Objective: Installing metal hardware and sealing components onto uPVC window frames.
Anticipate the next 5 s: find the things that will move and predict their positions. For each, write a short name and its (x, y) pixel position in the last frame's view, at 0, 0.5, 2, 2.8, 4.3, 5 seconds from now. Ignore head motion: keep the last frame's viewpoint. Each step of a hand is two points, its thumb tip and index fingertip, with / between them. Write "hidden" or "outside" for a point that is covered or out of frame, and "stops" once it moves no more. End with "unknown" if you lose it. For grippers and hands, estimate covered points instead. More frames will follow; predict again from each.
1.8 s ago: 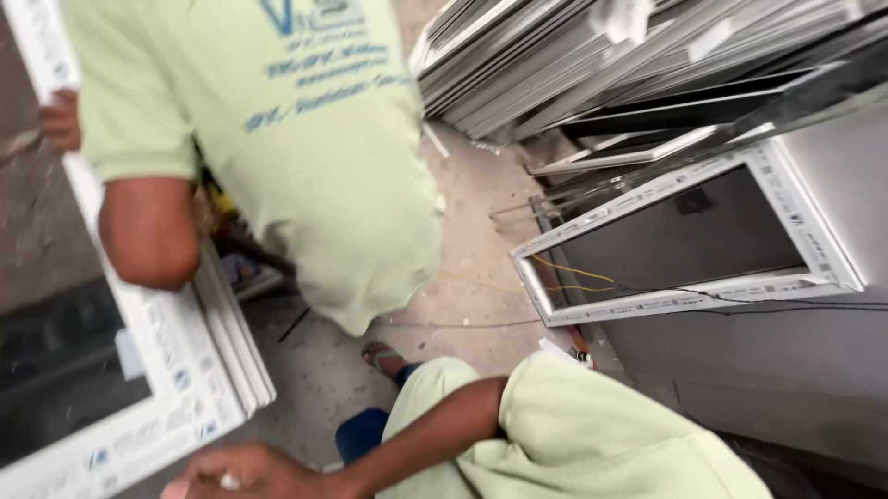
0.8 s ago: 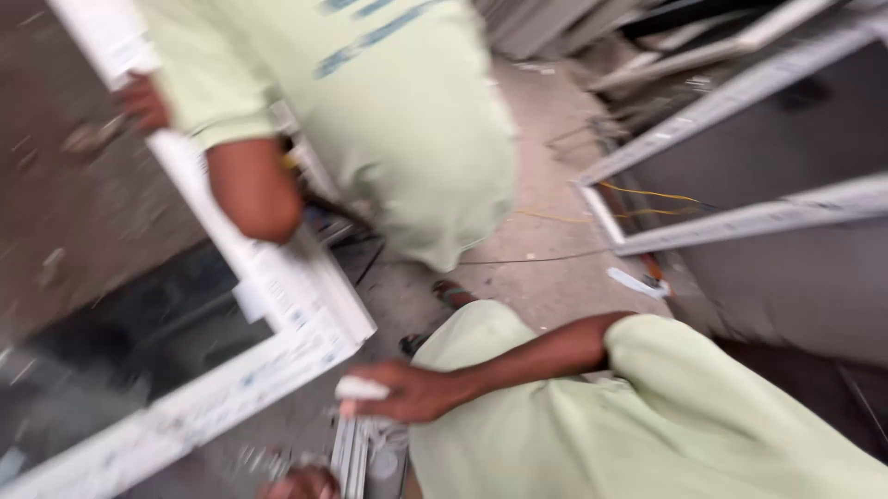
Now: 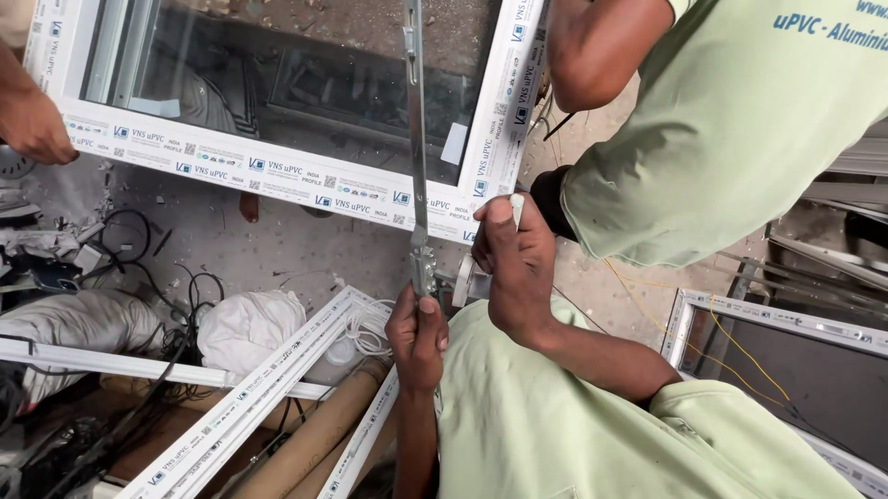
long metal locking strip: (422, 256) (425, 250) (445, 258) (434, 264) (442, 259) (425, 253)
white window handle: (479, 281) (459, 305) (508, 260) (469, 300) (463, 331) (445, 295)
left hand: (427, 299)/(441, 286) (428, 299)/(438, 273) (443, 308)/(445, 282) (418, 283)/(446, 293) (431, 279)/(461, 258) (414, 257)/(439, 270)
right hand: (501, 207)/(480, 223) (430, 318)/(442, 288) (498, 250)/(489, 237) (430, 421)/(423, 370) (444, 372)/(453, 332) (447, 403)/(450, 361)

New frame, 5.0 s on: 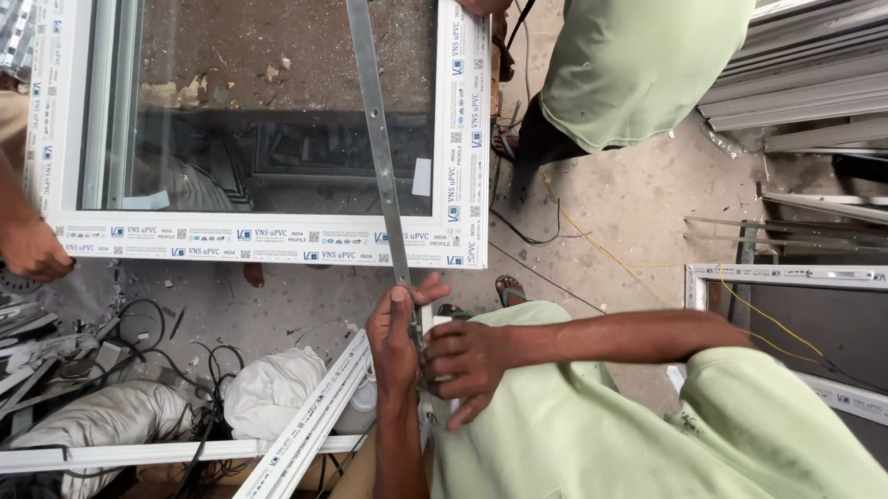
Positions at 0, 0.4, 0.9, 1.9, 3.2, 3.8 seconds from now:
long metal locking strip: (407, 288) (407, 298) (417, 283) (410, 305) (241, 399) (267, 426)
white window handle: (433, 326) (432, 332) (439, 332) (460, 405) (411, 307) (426, 320)
left hand: (396, 294)/(424, 303) (396, 305)/(424, 299) (407, 290)/(426, 274) (424, 293)/(405, 258) (266, 402)/(305, 363) (292, 420)/(316, 387)
right hand: (449, 433)/(447, 390) (464, 470)/(456, 390) (444, 428)/(455, 385) (456, 396)/(467, 377) (431, 315)/(438, 326) (441, 334)/(430, 358)

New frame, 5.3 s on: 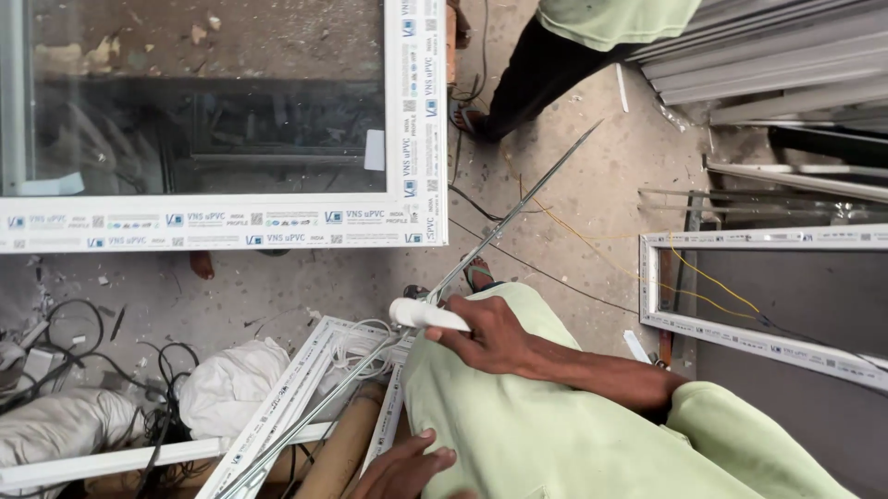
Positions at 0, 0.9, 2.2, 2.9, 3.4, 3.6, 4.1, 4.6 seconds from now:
long metal locking strip: (430, 299) (464, 241) (448, 293) (400, 260) (408, 267) (439, 275) (505, 220) (411, 274)
white window handle: (427, 316) (455, 276) (458, 318) (416, 287) (427, 295) (449, 307) (428, 353) (413, 304)
left hand: (433, 425)/(395, 383) (461, 284)/(459, 264) (414, 294)/(470, 307) (351, 290)/(413, 271) (367, 301)/(422, 272) (387, 322)/(444, 291) (472, 390)/(445, 331) (428, 337)/(418, 296)
right hand: (434, 329)/(452, 323) (456, 304)/(477, 301) (483, 347)/(505, 285) (412, 315)/(454, 298) (428, 317)/(472, 285) (463, 270)/(490, 254) (487, 395)/(477, 308) (416, 334)/(462, 315)

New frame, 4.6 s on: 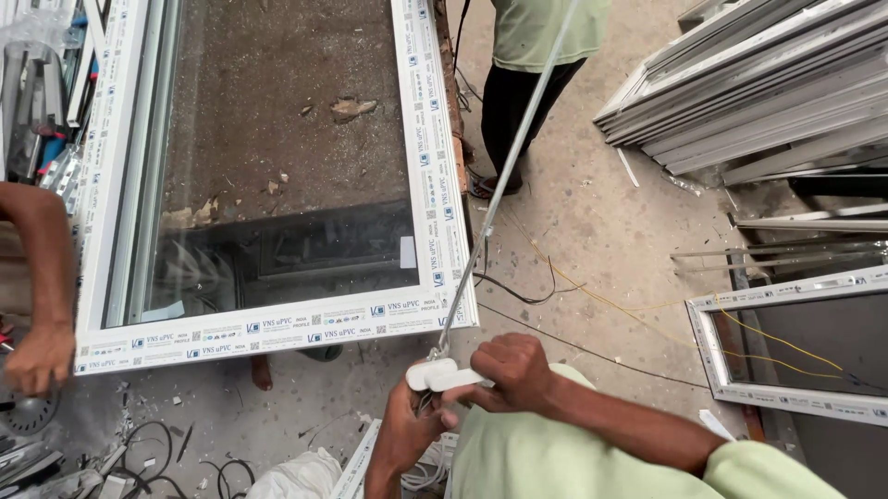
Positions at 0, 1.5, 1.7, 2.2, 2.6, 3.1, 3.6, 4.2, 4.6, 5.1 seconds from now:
long metal locking strip: (441, 349) (456, 352) (451, 348) (439, 356) (496, 309) (489, 318) (517, 319) (508, 307) (496, 320) (458, 366)
white window handle: (444, 376) (476, 385) (471, 376) (445, 377) (467, 414) (471, 420) (487, 415) (504, 393) (501, 413) (485, 424)
left hand: (461, 405)/(450, 370) (429, 361)/(467, 361) (422, 369)/(466, 357) (381, 375)/(457, 360) (443, 416)/(477, 389) (477, 437)/(454, 393) (503, 431)/(500, 397) (517, 407)/(492, 364) (468, 452)/(478, 370) (447, 378)/(470, 390)
right hand: (449, 403)/(489, 381) (473, 405)/(505, 388) (470, 398)/(497, 376) (446, 399)/(480, 374) (434, 421)/(469, 367) (420, 411)/(459, 377) (445, 376)/(477, 365) (477, 358)/(486, 340) (481, 332)/(487, 355) (464, 392)/(478, 369)

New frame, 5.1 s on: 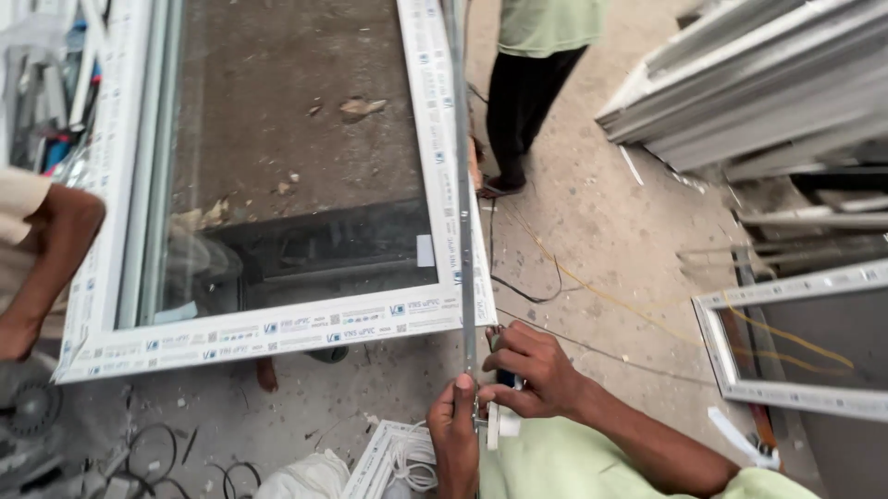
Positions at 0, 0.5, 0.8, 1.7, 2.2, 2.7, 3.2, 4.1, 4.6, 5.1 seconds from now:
long metal locking strip: (470, 363) (481, 361) (490, 359) (465, 321) (450, 307) (457, 306) (453, 300) (465, 333) (463, 327) (406, 314)
white window handle: (501, 421) (518, 391) (537, 370) (488, 385) (491, 375) (492, 368) (482, 370) (502, 354) (513, 345) (500, 295)
glazed white uPVC window sash: (284, 132) (284, 132) (284, 132) (284, 132) (284, 132) (284, 132) (284, 132) (284, 132) (284, 132) (302, 155)
left hand: (460, 375)/(484, 387) (488, 368)/(483, 378) (489, 359)/(489, 373) (459, 326)/(468, 354) (443, 312)/(464, 331) (443, 307)/(469, 319) (441, 306)/(464, 329) (461, 348)/(471, 363) (462, 329)/(467, 349) (418, 312)/(410, 313)
right hand: (479, 389)/(492, 366) (520, 336)/(513, 345) (512, 315)/(510, 336) (490, 314)/(487, 351) (508, 295)/(504, 327) (490, 319)/(497, 322) (487, 316)/(485, 326) (476, 349)/(504, 341) (517, 284)/(531, 303) (515, 251)/(530, 265)

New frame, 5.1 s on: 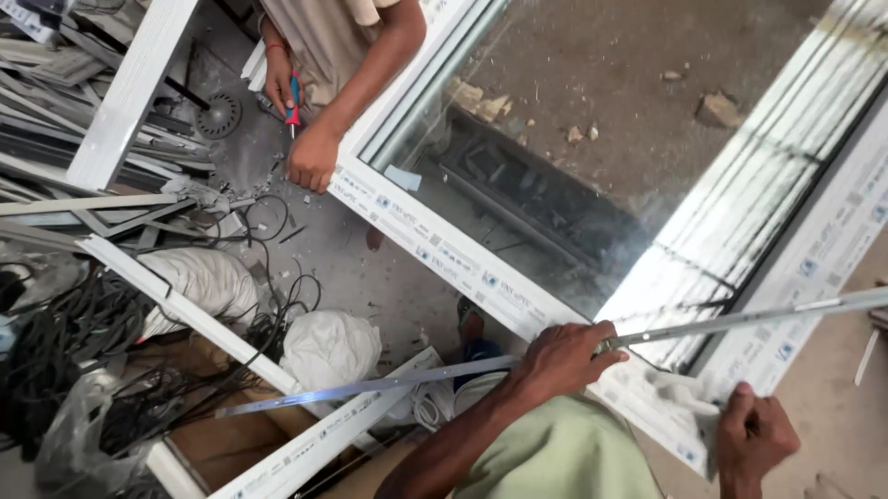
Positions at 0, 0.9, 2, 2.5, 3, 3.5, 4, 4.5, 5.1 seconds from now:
long metal locking strip: (608, 344) (582, 295) (578, 293) (566, 282) (557, 261) (558, 259) (544, 266) (552, 255) (556, 254)
white window handle: (673, 395) (675, 373) (683, 376) (676, 384) (691, 373) (731, 396) (678, 384) (674, 368) (684, 362)
glazed white uPVC window sash: (666, 118) (631, 114) (615, 120) (587, 113) (603, 102) (600, 127) (632, 106) stops
left hand: (626, 358)/(607, 343) (571, 302)/(576, 289) (573, 306)/(572, 296) (572, 289)/(569, 280) (567, 269)/(563, 260) (566, 267)/(563, 253) (563, 268)/(556, 259) (563, 265)/(553, 254) (564, 263)/(552, 253)
right hand: (742, 386)/(735, 406) (725, 390)/(711, 415) (725, 393)/(718, 418) (745, 401)/(716, 426) (761, 406)/(715, 421) (726, 402)/(725, 420) (700, 397)/(712, 416) (701, 383)/(694, 402) (719, 383)/(705, 401)

